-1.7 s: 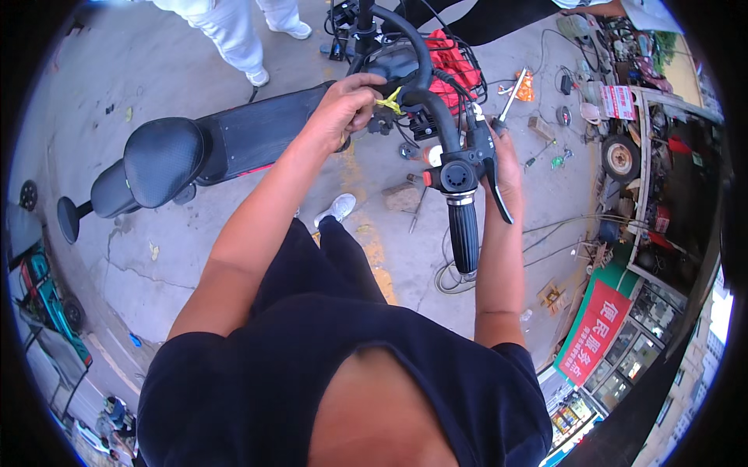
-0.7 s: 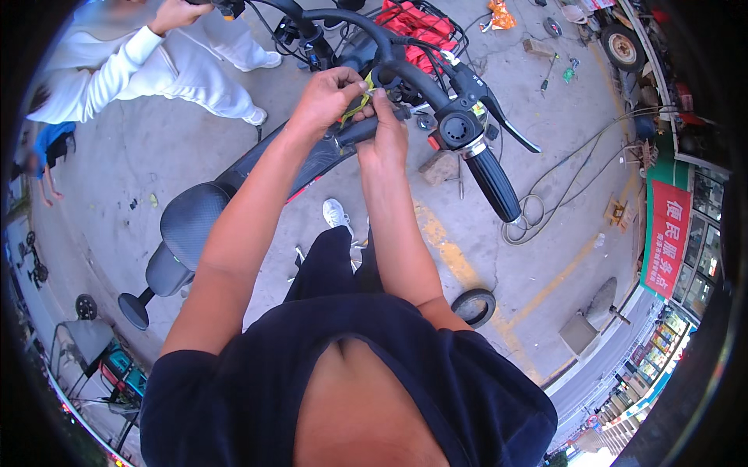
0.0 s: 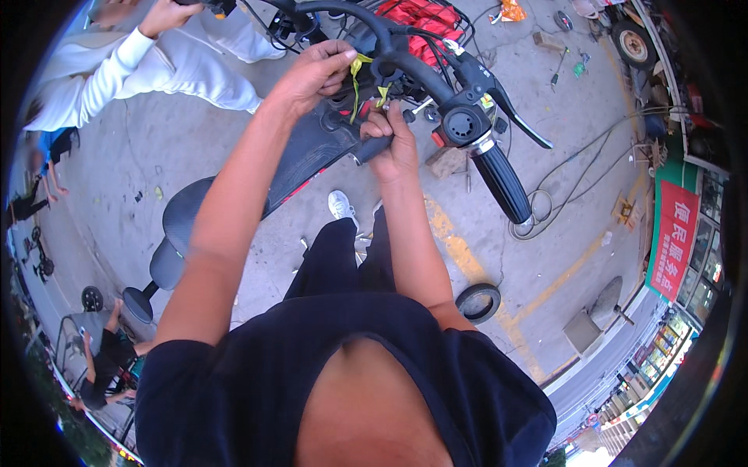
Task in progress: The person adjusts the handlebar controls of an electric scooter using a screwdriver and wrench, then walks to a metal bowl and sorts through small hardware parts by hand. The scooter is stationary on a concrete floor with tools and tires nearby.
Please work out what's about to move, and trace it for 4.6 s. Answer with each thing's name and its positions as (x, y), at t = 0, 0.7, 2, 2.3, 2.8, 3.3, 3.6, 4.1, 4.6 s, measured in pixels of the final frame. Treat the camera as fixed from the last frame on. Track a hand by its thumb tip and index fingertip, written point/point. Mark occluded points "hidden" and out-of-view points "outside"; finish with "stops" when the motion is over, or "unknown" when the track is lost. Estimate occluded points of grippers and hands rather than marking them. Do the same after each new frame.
black-handled screwdriver: (394, 131) (423, 117) hidden hidden (501, 140) (520, 174) (496, 181) (505, 189) (545, 202)
yellow ribbon: (360, 72) (372, 52) (349, 61) (348, 61) (439, 119) (495, 168) (478, 167) (483, 194) (464, 186)
black scooter handlebar: (348, 9) (348, 9) (350, 10) (346, 7) (348, 11) (342, 55) stops
left hand: (355, 53)/(352, 60) (367, 45)/(368, 44) (384, 91)/(367, 82) (384, 92)/(369, 82) (367, 100)/(357, 89) (319, 90)/(298, 70) (328, 139)/(311, 126) (460, 190)/(460, 182) (464, 180)/(463, 175)
right hand: (396, 101)/(392, 104) (401, 100)/(402, 99) (417, 99)/(416, 102) (422, 77)/(423, 73) (488, 130)/(489, 134) (510, 163)/(508, 165) (484, 173)/(481, 175) (492, 183)/(488, 189) (534, 187)/(529, 187)

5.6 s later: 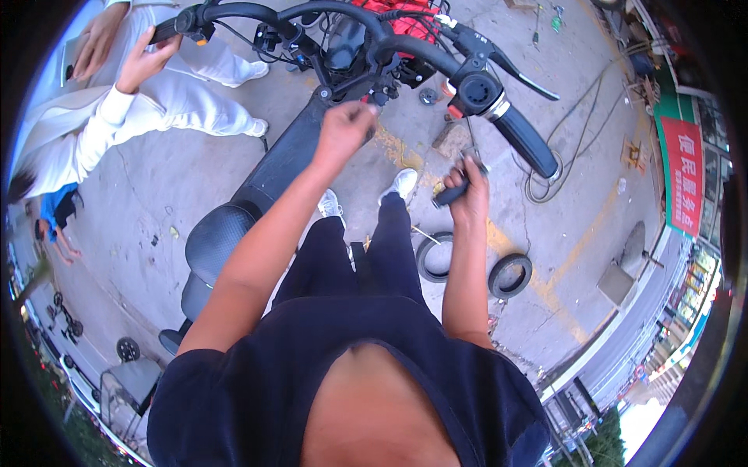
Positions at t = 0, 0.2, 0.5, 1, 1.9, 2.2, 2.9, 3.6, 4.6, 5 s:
black-handled screwdriver: (470, 180) (437, 134) (440, 96) (451, 85) (432, 148) (405, 146) (402, 129) (407, 104) (408, 99) (430, 95)
black scooter handlebar: (332, 7) (332, 7) (342, 4) outside outside (341, 0) (341, 0) outside (337, 0) outside
small silver bolt: hidden hidden hidden hidden hidden (369, 124) (370, 106) (386, 70) (389, 70) (399, 75)
left hand: (373, 109)/(376, 116) (367, 69)/(396, 87) (370, 58)/(399, 70) (371, 48)/(390, 59) (368, 54)/(393, 68) (359, 115)/(365, 110) (357, 82)/(367, 93) (353, 52)/(377, 69) (362, 60)/(379, 76) (383, 64)/(394, 79)
right hand: (468, 159)/(464, 154) (437, 107)/(430, 99) (428, 77)/(427, 76) (435, 58)/(434, 62) (405, 133)/(402, 133) (380, 129)/(382, 128) (376, 111)/(378, 107) (393, 78)/(397, 77) (394, 75)/(391, 70) (411, 73)/(409, 69)

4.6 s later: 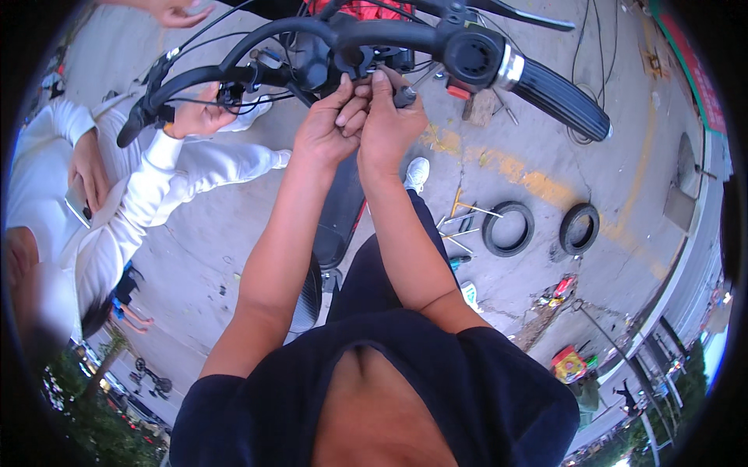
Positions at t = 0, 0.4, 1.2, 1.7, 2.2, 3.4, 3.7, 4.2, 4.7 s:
black-handled screwdriver: (407, 96) (428, 83) (436, 77) (412, 84) (409, 79) (416, 74) (420, 81) (419, 82) (442, 97)
black scooter handlebar: (280, 27) (282, 23) (298, 18) (281, 31) (266, 37) (267, 39) (267, 42) (262, 42) (256, 46)
small silver bolt: (373, 72) (386, 74) (398, 69) (376, 66) (368, 70) (377, 71) (379, 74) (380, 85) (367, 80)
left hand: (340, 73)/(366, 83) (364, 69)/(382, 80) (379, 65)/(395, 74) (353, 71)/(372, 83) (345, 77)/(363, 87) (359, 68)/(378, 75) (359, 73)/(379, 81) (370, 76)/(379, 79) (360, 76)/(368, 81)
right hand: (380, 77)/(375, 72) (397, 66)/(394, 62) (408, 65)/(396, 64) (384, 68)/(379, 68) (377, 65)/(371, 69) (388, 60)/(386, 65) (388, 68)/(390, 70) (388, 70)/(388, 73) (410, 98)/(413, 114)

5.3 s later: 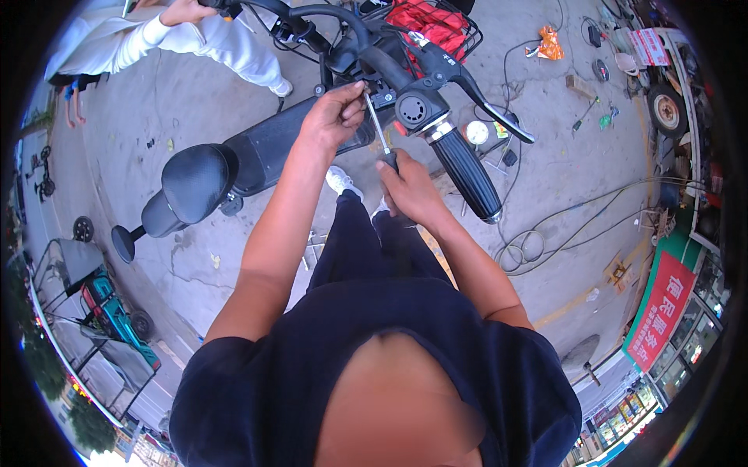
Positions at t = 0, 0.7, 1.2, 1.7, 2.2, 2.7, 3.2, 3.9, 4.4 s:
black-handled screwdriver: (388, 155) (387, 154) (387, 151) (392, 147) (395, 142) (399, 147) (403, 145) (384, 152) (383, 137)
left hand: (360, 82)/(365, 87) (362, 80)/(368, 86) (364, 83)/(371, 87) (367, 81)/(371, 86) (366, 85)/(369, 90) (367, 85)/(371, 92) (363, 81)/(366, 87) (368, 84)/(362, 72) (353, 74)/(362, 72)
right hand: (379, 164)/(385, 173) (379, 159)/(379, 170) (380, 158)/(369, 162) (383, 155)/(379, 157) (388, 150)/(383, 156) (391, 153)/(387, 159) (399, 151)/(389, 155) (385, 148)/(365, 158) (381, 138)/(374, 153)

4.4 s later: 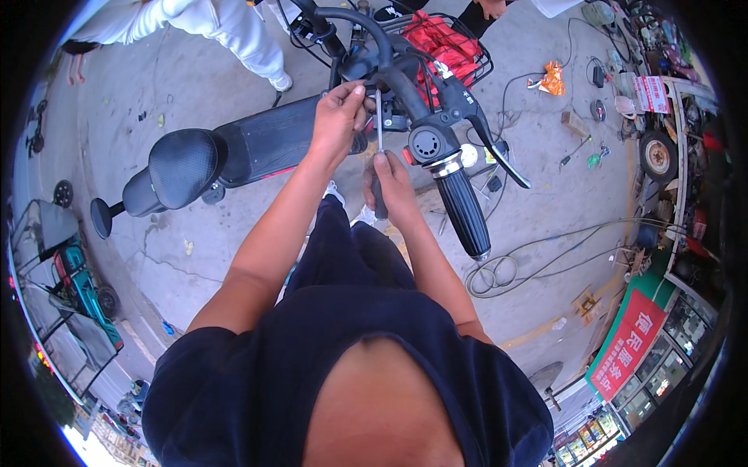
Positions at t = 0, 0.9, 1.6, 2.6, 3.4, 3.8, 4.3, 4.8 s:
black-handled screwdriver: (380, 154) (379, 149) (381, 132) (387, 121) (382, 122) (379, 118) (371, 126) (360, 124)
black scooter handlebar: (362, 20) (362, 20) (362, 17) (358, 13) (354, 10) (354, 11) (353, 7) outside
small silver bolt: hidden hidden hidden (378, 93) (372, 89) (371, 88) (364, 94) (353, 99)
left hand: (361, 86)/(370, 85) (368, 93)/(367, 87) (375, 93)/(369, 91) (373, 82)/(367, 92) (360, 73)/(367, 88) (362, 75)/(364, 94) (357, 64)/(356, 87) (354, 47)/(350, 70)
right hand: (378, 155)/(367, 168) (365, 129)/(364, 134) (373, 102)/(374, 106) (374, 99)/(379, 97) (377, 98)/(376, 96) (373, 96)/(371, 99) (367, 103)/(362, 103) (354, 110)/(353, 109)

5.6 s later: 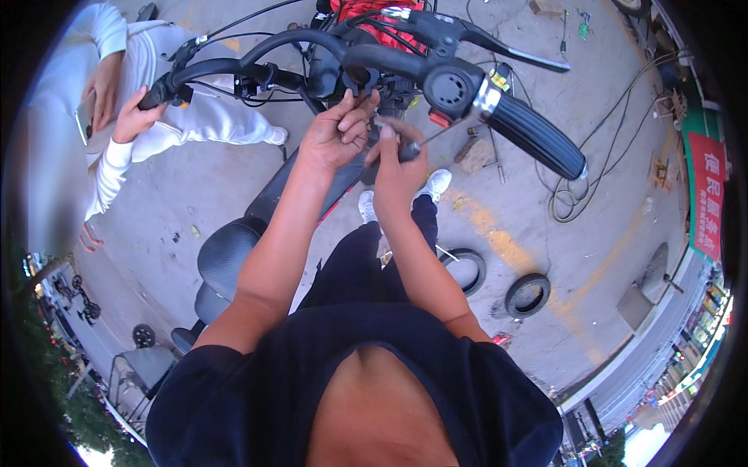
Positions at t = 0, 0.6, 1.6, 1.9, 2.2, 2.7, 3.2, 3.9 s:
black-handled screwdriver: (411, 149) (421, 177) (390, 147) (400, 127) (403, 128) (401, 129) (396, 130) (393, 129)
black scooter handlebar: (294, 36) (299, 37) (302, 36) (307, 32) (310, 31) (304, 35) stops
small silver bolt: (378, 121) (387, 163) (350, 132) (354, 95) (360, 93) (356, 94) (352, 96) (349, 94)
left hand: (345, 88)/(366, 91) (354, 93)/(367, 96) (344, 136)/(344, 126) (346, 98)/(347, 91) (351, 90)/(355, 88) (349, 92)/(351, 89) (344, 94)/(351, 94) (344, 88)/(331, 84)
right hand: (381, 130)/(383, 124) (391, 164)/(388, 158) (360, 138)/(364, 131) (376, 112)/(385, 98) (378, 114)/(383, 98) (378, 111)/(380, 96) stops

